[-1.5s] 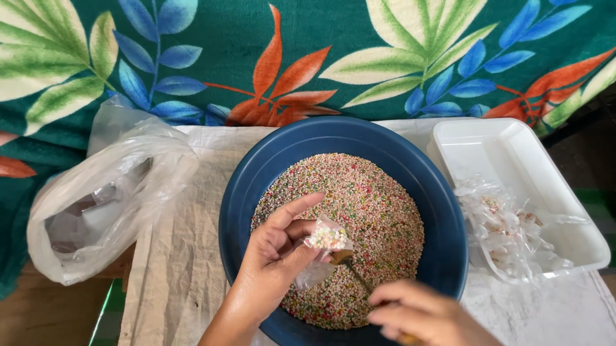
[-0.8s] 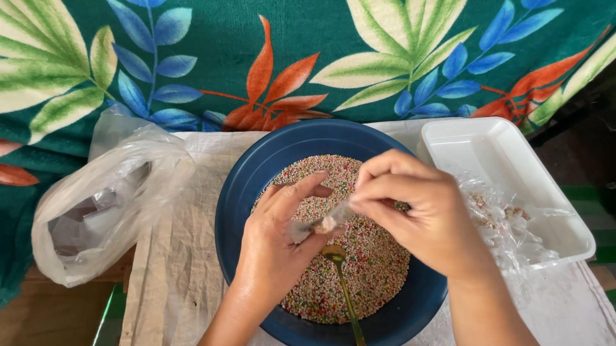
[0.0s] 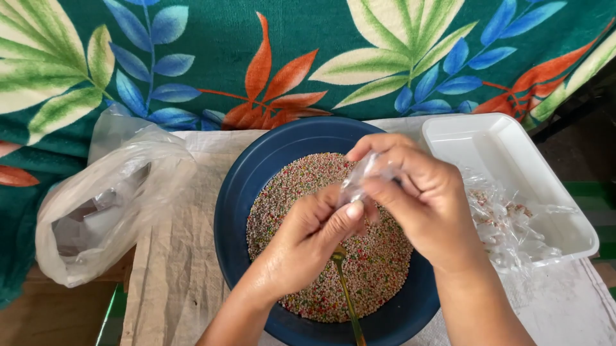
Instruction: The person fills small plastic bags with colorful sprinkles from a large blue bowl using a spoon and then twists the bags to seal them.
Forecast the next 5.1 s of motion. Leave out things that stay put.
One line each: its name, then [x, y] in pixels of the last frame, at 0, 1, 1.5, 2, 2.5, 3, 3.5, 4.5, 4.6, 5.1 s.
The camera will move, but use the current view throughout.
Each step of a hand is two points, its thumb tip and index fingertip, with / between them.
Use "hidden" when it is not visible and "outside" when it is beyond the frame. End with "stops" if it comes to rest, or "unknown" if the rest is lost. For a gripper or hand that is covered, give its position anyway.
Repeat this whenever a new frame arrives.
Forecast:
small clear plastic bag: [361, 181] [385, 180] [422, 209] [382, 233] [340, 246] [358, 236] [319, 199] [321, 212] [330, 218] [345, 240]
left hand: [358, 209]/[366, 221] [336, 269]/[339, 300] [346, 284]/[344, 315] [354, 276]/[340, 261] [348, 233]/[339, 231] [366, 244]/[361, 239] [329, 222]/[329, 222] [343, 233]/[338, 229] [336, 232]/[331, 230] [365, 258]/[333, 248]
right hand: [371, 178]/[369, 185] [343, 258]/[332, 256] [398, 215]/[407, 243] [530, 159]/[498, 224] [415, 262]/[419, 315] [413, 198]/[389, 219] [330, 257]/[347, 256] [357, 236]/[352, 231] [360, 239]/[354, 237] [363, 240]/[360, 239]

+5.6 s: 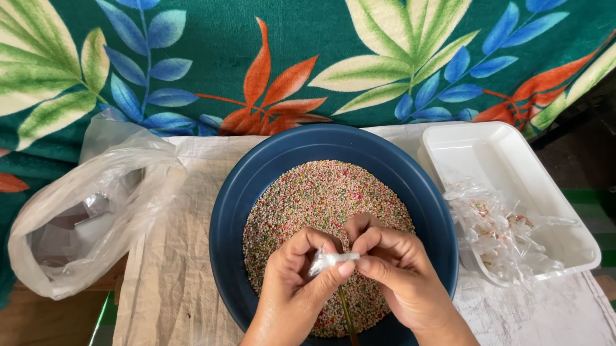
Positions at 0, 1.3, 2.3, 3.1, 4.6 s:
gold spoon: [346, 308] [346, 308] [346, 308] [338, 280] [353, 300]
small clear plastic bag: [332, 259] [363, 287] [496, 145] [447, 166] [447, 166]
left hand: [351, 263]/[334, 267] [353, 292]/[343, 281] [226, 241]/[229, 219] [115, 190]/[86, 169] [171, 202]/[193, 184]
right hand: [356, 261]/[356, 260] [402, 287]/[403, 283] [518, 154]/[510, 158] [339, 322]/[330, 323] [333, 303]/[325, 294]

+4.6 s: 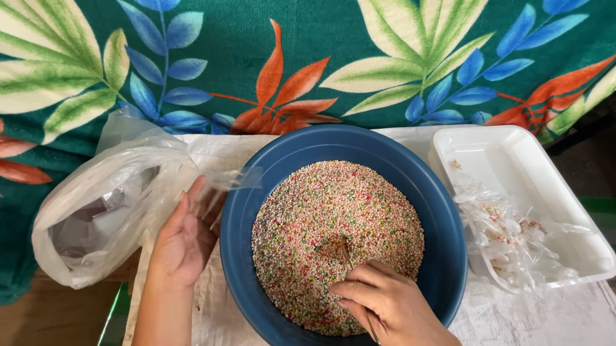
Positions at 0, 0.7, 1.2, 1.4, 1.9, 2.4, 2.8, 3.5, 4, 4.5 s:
gold spoon: [360, 293] [397, 280] [394, 336] [392, 344] [391, 254] [377, 218] [350, 260] [404, 246] [432, 228] [429, 231]
small clear plastic bag: [231, 180] [364, 276] [344, 285] [337, 290] [305, 294] [297, 284] [298, 290] [305, 287] [305, 290] [305, 293]
left hand: [184, 198]/[205, 181] [345, 323]/[342, 315] [339, 269]/[337, 263] [342, 279]/[341, 251] [314, 260]/[311, 256] [302, 250]/[305, 249] [307, 254]/[305, 240] [316, 249]/[320, 244] [322, 252]/[338, 257] [330, 261]/[326, 236]
right hand: [339, 302]/[331, 292] [361, 280]/[356, 279] [338, 309]/[323, 302] [336, 308]/[320, 301] [388, 258]/[373, 249] [409, 220]/[394, 219] [380, 247]/[362, 253] [462, 241]/[441, 239] [506, 231]/[481, 222] [504, 232]/[479, 223]

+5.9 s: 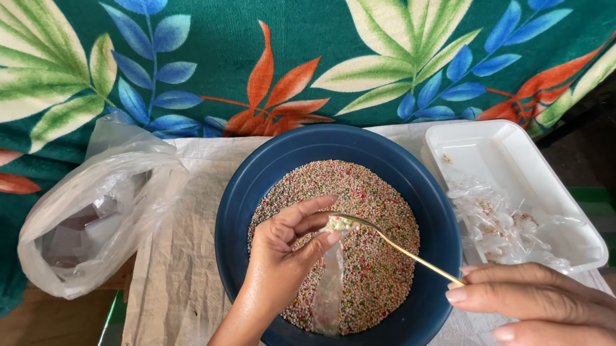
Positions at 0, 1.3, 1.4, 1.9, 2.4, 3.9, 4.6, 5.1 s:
gold spoon: [409, 255] [388, 214] [394, 212] [443, 215] [371, 277] [346, 309] stops
small clear plastic bag: [330, 274] [320, 277] [320, 275] [328, 273] [330, 270] [366, 228] [424, 223] [384, 204]
left hand: [339, 237]/[334, 200] [318, 259]/[302, 219] [315, 257]/[298, 217] [321, 254]/[300, 209] [324, 240]/[307, 204] [362, 229]/[369, 179] [362, 282]/[359, 315] [334, 276]/[340, 321]
right hand: outside/[498, 341] [435, 218]/[423, 214] [450, 221]/[434, 213] [539, 225]/[507, 216] [393, 340]/[380, 337] [384, 212]/[384, 215] [511, 141]/[520, 148] [338, 279]/[321, 288]

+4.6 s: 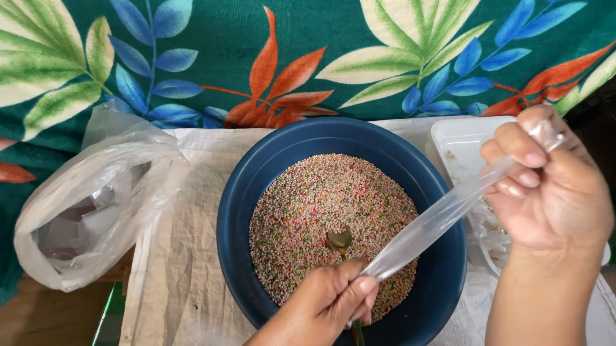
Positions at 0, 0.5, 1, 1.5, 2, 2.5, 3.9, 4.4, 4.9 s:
small clear plastic bag: [438, 216] [395, 197] [405, 245] [413, 267] [349, 282] [347, 215] [350, 248] [357, 250] [404, 219]
left hand: [372, 276]/[368, 308] [341, 268]/[347, 314] [354, 289]/[338, 327] [370, 299]/[349, 289] [370, 268]/[377, 267] [348, 228]/[345, 234] [353, 255]/[353, 253] [362, 265]/[354, 253] [358, 293]/[351, 238]
right hand: [533, 133]/[542, 141] [347, 272]/[329, 280] [432, 204]/[438, 234] [601, 171]/[560, 242] [399, 217]/[413, 257] [349, 271]/[363, 240] [376, 249]/[377, 252] [379, 242]/[382, 244] [436, 228]/[436, 225]

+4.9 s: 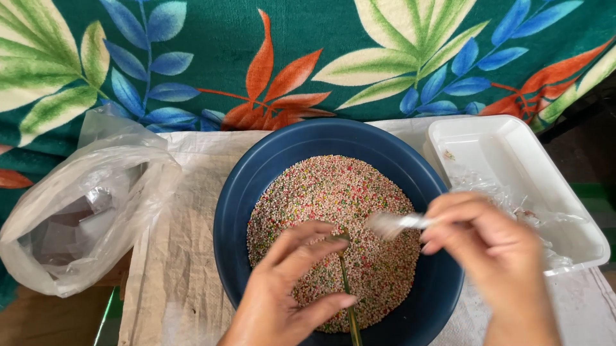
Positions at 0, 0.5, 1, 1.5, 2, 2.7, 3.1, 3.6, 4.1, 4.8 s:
gold spoon: [346, 286] [346, 286] [339, 280] [348, 282] [403, 293] [407, 286] [368, 269] [388, 267] [448, 204] [397, 251]
small clear plastic bag: [399, 223] [463, 170] stops
small clear plastic bag: hidden hidden hidden [159, 206] [339, 240] [334, 239] [304, 255] [307, 264] [315, 267] [323, 251]
large translucent plastic bag: [91, 205] [91, 205] [77, 201] [69, 211] [55, 213] stops
left hand: [353, 299]/[345, 243] [91, 240]/[86, 223] [108, 168]/[94, 157] [159, 210]/[171, 205] [350, 285]/[359, 283] [318, 255]/[325, 253] [301, 251]/[296, 239] [319, 258]/[305, 254] [326, 257]/[329, 247] [327, 248]/[327, 237]
right hand: [431, 231]/[431, 228] [396, 257]/[383, 240] [345, 324]/[331, 319] [357, 308]/[339, 305] [361, 280]/[356, 279] [371, 272]/[369, 278] [397, 260]/[378, 256] [438, 240]/[423, 232] [533, 184]/[519, 171] [435, 232]/[419, 233]

